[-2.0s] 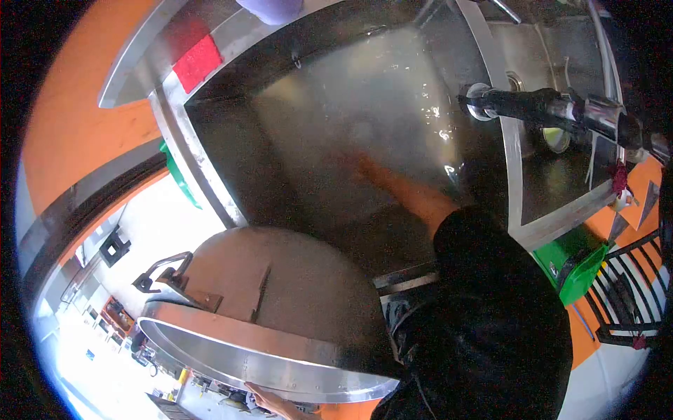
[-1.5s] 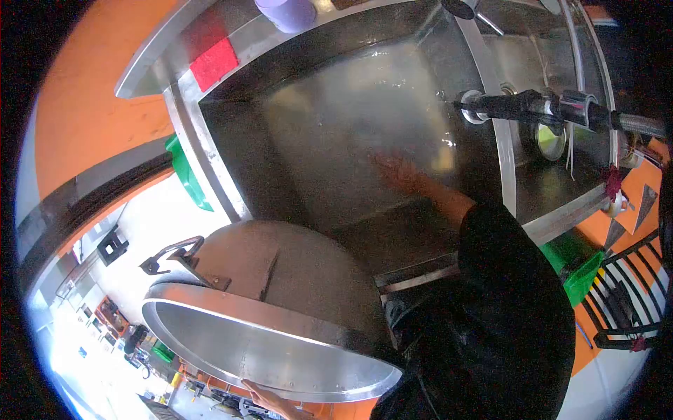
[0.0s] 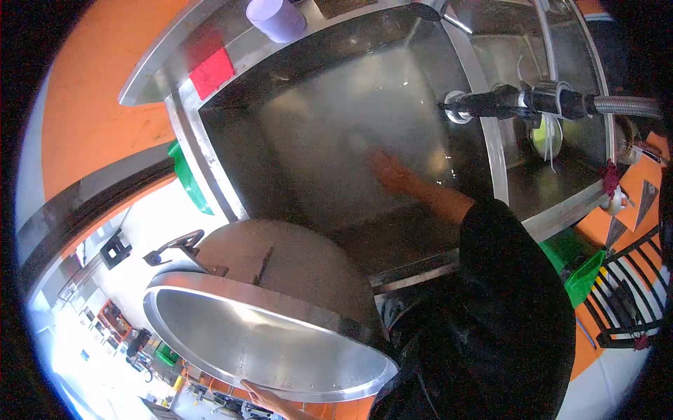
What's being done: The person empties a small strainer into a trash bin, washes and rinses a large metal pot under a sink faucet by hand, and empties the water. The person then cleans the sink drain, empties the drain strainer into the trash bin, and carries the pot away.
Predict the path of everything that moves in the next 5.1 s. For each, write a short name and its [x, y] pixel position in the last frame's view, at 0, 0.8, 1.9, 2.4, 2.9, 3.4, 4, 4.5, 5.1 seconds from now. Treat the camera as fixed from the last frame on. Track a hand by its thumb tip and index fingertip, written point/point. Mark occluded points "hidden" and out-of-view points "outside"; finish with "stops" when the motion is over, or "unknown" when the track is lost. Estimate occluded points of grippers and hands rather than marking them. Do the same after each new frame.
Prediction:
right hand: [377, 179]/[368, 160] [361, 179]/[361, 156] [358, 177]/[359, 155] [367, 175]/[360, 161] [399, 209]/[397, 199] [407, 201]/[404, 192] [380, 169]/[376, 166] [374, 162]/[374, 158] [365, 166]/[361, 156]

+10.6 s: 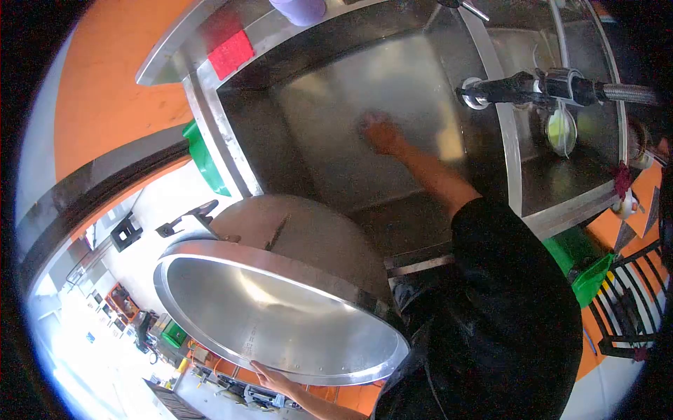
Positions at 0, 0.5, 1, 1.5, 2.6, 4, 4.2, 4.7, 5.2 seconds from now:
large metal pot: [282, 293] [283, 293] [286, 283] [287, 282] [287, 284] [273, 285] [274, 275] [245, 360] [234, 366]
small metal drain strainer: [372, 126] [371, 125] [369, 134] [393, 175] [417, 263] [484, 222] [471, 227] [492, 272] [528, 407]
left hand: [253, 364]/[256, 361] [254, 364]/[257, 361] [257, 362]/[258, 358] [257, 363]/[257, 355] [261, 363]/[257, 353] [262, 365]/[257, 355] [262, 361]/[253, 354] [265, 374]/[244, 367] [264, 371]/[261, 368]
right hand: [379, 149]/[365, 129] [373, 139]/[360, 121] [375, 152]/[355, 136] [396, 203]/[376, 144] [411, 290]/[412, 296] [478, 241]/[490, 208] [464, 246]/[475, 215] [472, 226]/[480, 206] outside

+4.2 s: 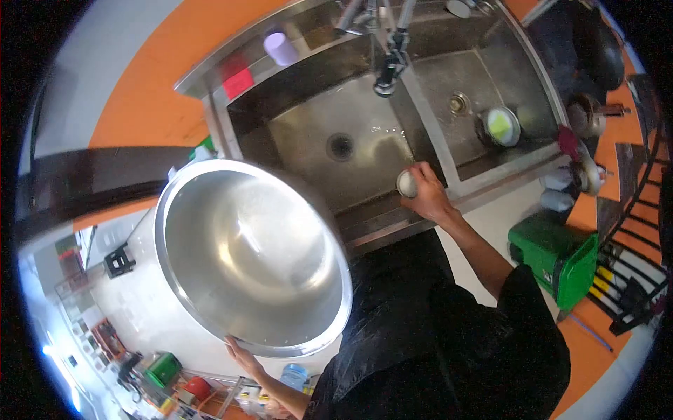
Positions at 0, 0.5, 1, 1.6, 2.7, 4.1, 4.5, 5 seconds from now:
large metal pot: [253, 257] [213, 302] [202, 317] [189, 296] [194, 260] [213, 236] [209, 238] [175, 279]
small metal drain strainer: [407, 184] [373, 193] [267, 223] [94, 199] [186, 181] [238, 185] [213, 189] [109, 248]
left hand: [233, 339]/[226, 337] [232, 342]/[212, 328] [233, 348]/[231, 343] [201, 320]/[203, 318] [204, 313]/[204, 311] [208, 314]/[203, 308] [214, 319]/[209, 313] [193, 312]/[191, 309]
right hand: [406, 202]/[407, 171] [412, 188]/[416, 172] [313, 166]/[351, 99] [94, 163]/[98, 148] [194, 169]/[209, 170] [239, 189]/[248, 176] [217, 198]/[220, 179] [122, 251]/[102, 232]

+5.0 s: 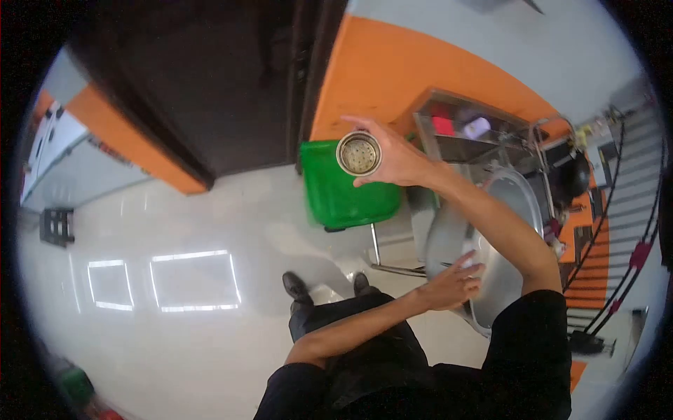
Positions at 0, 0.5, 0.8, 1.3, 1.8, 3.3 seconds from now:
large metal pot: [486, 247] [482, 251] [447, 253] [430, 266] [443, 265] [505, 258]
small metal drain strainer: [359, 153] [546, 201] [498, 214] [450, 205] [484, 204] hidden
left hand: [462, 299]/[471, 291] [451, 291]/[457, 291] [455, 296]/[451, 287] [461, 305]/[449, 282] [455, 302]/[461, 271] [461, 296]/[447, 292]
right hand: [364, 182]/[350, 119] [536, 198]/[541, 184] [496, 222]/[496, 210] [452, 207]/[455, 195] [495, 198]/[492, 196] [540, 223]/[536, 226]

